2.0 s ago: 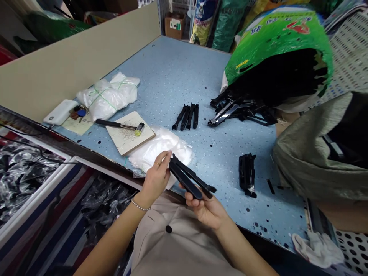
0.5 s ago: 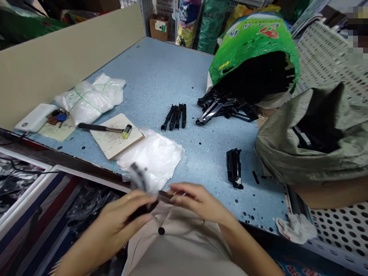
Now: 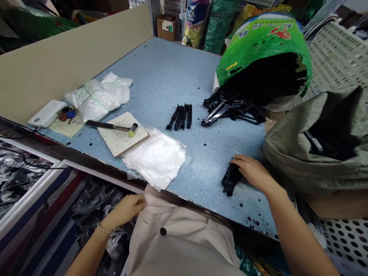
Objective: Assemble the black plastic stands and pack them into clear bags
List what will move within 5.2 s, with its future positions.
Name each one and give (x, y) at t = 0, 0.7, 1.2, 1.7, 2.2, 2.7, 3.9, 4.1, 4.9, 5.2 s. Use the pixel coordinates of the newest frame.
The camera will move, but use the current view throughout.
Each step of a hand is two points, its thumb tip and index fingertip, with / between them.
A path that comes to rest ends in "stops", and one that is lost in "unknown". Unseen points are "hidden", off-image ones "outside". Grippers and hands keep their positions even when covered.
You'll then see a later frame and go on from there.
black plastic stand: (232, 177) (176, 156) (188, 151) (189, 167) (123, 219) hidden hidden hidden hidden hidden
black plastic stand: (187, 116) (187, 116) (187, 116) (187, 116) (187, 116) (191, 130) (218, 178) (218, 187) stops
black plastic stand: hidden hidden hidden hidden hidden hidden (214, 118) (216, 120) (208, 153) (201, 153)
clear plastic bag: hidden hidden (164, 157) (178, 156) (123, 205) hidden hidden hidden hidden hidden
left hand: (149, 205)/(145, 210) (168, 166)/(160, 166) (156, 158)/(165, 149) (170, 173)/(180, 152) (130, 228)/(136, 225) unknown
right hand: (242, 168)/(230, 163) (177, 168)/(172, 166) (188, 163)/(185, 164) (189, 174)/(184, 177) (186, 141)/(184, 138) (195, 137)/(191, 142) (216, 122)/(209, 117) (216, 124)/(208, 119) (212, 146)/(211, 146) (199, 154)/(202, 150)

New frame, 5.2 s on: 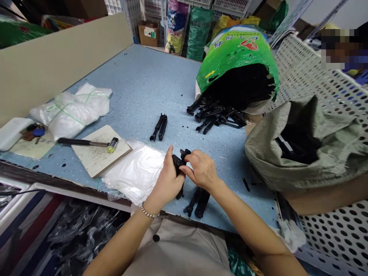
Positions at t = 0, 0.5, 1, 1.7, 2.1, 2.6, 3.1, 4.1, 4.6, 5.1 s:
black plastic stand: (159, 126) (159, 126) (159, 126) (175, 146) (182, 166) (179, 162) (178, 179) hidden hidden (199, 188)
black plastic stand: (180, 169) (172, 176) (169, 177) (206, 187) stops
black plastic stand: hidden hidden hidden hidden hidden hidden (209, 128) (185, 194) (181, 176) (189, 174)
left hand: (184, 171)/(172, 147) (177, 167)/(172, 145) (174, 165)/(169, 152) (165, 144)/(169, 144) (183, 179)/(185, 158) (184, 166)/(182, 154) (180, 180)/(176, 173) (186, 164)/(191, 171) (177, 154)/(178, 155) (182, 161)/(180, 156)
right hand: (180, 168)/(184, 163) (184, 167)/(183, 174) (174, 171)/(176, 177) (177, 161)/(168, 160) (195, 155)/(193, 149) (189, 163)/(188, 168) (202, 131)/(206, 129) (192, 174)/(193, 172) (180, 192)/(184, 189) (225, 195)/(226, 200)

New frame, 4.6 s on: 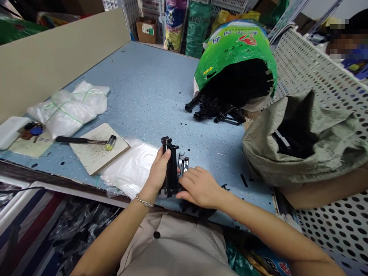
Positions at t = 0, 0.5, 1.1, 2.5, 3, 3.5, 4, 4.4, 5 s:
black plastic stand: (171, 167) (184, 168) (183, 176) stops
black plastic stand: hidden hidden (202, 113) (160, 214) (176, 160) (168, 160) (157, 172) (150, 170) (85, 237)
clear plastic bag: hidden hidden hidden hidden hidden hidden (140, 169) (139, 166) (89, 231)
left hand: (174, 150)/(175, 151) (179, 158)/(178, 153) (179, 174)/(180, 161) (180, 196)/(176, 221) (145, 167)/(146, 165) (142, 163)/(138, 167) (128, 164)/(138, 160) (135, 185)/(145, 168) (96, 236)/(104, 218)
right hand: (176, 188)/(181, 185) (222, 190)/(223, 195) (207, 112)/(203, 106) (186, 205)/(172, 189) (183, 174)/(182, 169) (178, 169)/(171, 174) (166, 176)/(162, 189) (159, 172)/(149, 182) (170, 187)/(159, 188)

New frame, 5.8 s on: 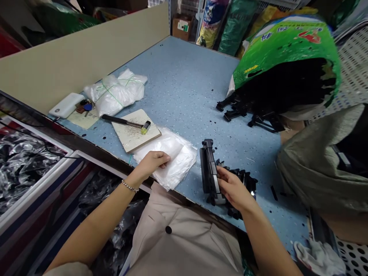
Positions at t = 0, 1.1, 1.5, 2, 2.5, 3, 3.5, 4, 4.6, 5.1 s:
black plastic stand: (230, 178) (230, 178) (230, 178) (230, 178) (212, 181) (200, 177) (195, 176) (204, 185) (190, 175) (193, 177)
black plastic stand: (210, 171) (195, 173) (184, 169) (126, 204) hidden hidden hidden hidden hidden hidden
clear plastic bag: hidden (170, 162) (175, 161) (127, 200) hidden hidden hidden hidden hidden hidden
left hand: (171, 159)/(168, 164) (162, 162)/(170, 158) (168, 177)/(183, 159) (131, 202)/(136, 193) (174, 166)/(171, 169) (176, 163)/(170, 166) (168, 161)/(165, 157) (173, 161)/(170, 166) (174, 163)/(170, 165) (173, 168)/(172, 171)
right hand: (212, 179)/(207, 169) (196, 182)/(189, 182) (187, 177)/(181, 178) (226, 178)/(217, 171) (220, 186)/(217, 171) (201, 182)/(192, 181) (196, 180)/(190, 180) (205, 187)/(197, 182) (202, 177)/(192, 167) (202, 179)/(194, 168)

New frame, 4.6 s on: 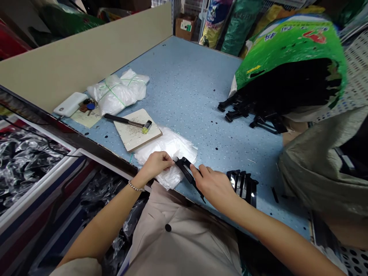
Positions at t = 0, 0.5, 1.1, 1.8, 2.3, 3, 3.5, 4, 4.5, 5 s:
black plastic stand: (190, 175) (192, 177) (193, 179) (187, 170) (185, 159) hidden hidden hidden hidden hidden
black plastic stand: (237, 182) (237, 182) (237, 182) (237, 182) (237, 182) (214, 189) (213, 166) (206, 166) (196, 177) (196, 178)
clear plastic bag: hidden hidden (170, 160) (168, 161) (182, 155) hidden hidden hidden hidden hidden
left hand: (174, 163)/(170, 164) (173, 167)/(172, 171) (158, 159)/(163, 162) (158, 160)/(167, 150) (178, 191)/(195, 175) (165, 175)/(163, 176) (173, 160)/(173, 164) (177, 162)/(170, 166) (174, 160)/(170, 165) (173, 160)/(164, 162)
right hand: (202, 177)/(192, 167) (202, 179)/(194, 168) (200, 180)/(195, 168) (184, 176)/(182, 173) (183, 172)/(179, 167) (227, 180)/(217, 177) (213, 179)/(208, 182) (207, 179)/(203, 180) (201, 186)/(198, 190) (203, 185)/(198, 177)

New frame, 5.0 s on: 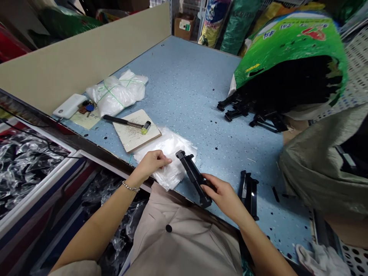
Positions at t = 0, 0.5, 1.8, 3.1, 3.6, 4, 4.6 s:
black plastic stand: (249, 194) (249, 194) (244, 195) (176, 150) (190, 152) (188, 155) (192, 166)
black plastic stand: (194, 179) (186, 179) hidden hidden hidden hidden hidden
clear plastic bag: hidden hidden hidden hidden hidden (176, 166) (180, 158)
left hand: (172, 161)/(164, 163) (161, 163)/(169, 149) (174, 164)/(174, 166) (159, 155)/(152, 152) (155, 160)/(165, 159) (171, 162)/(181, 156) (172, 170)/(184, 153)
right hand: (202, 185)/(197, 178) (194, 186)/(190, 188) (248, 204)/(248, 195) (179, 158)/(178, 159) (189, 161)/(188, 162) (191, 164)/(188, 163) (191, 173)/(186, 175)

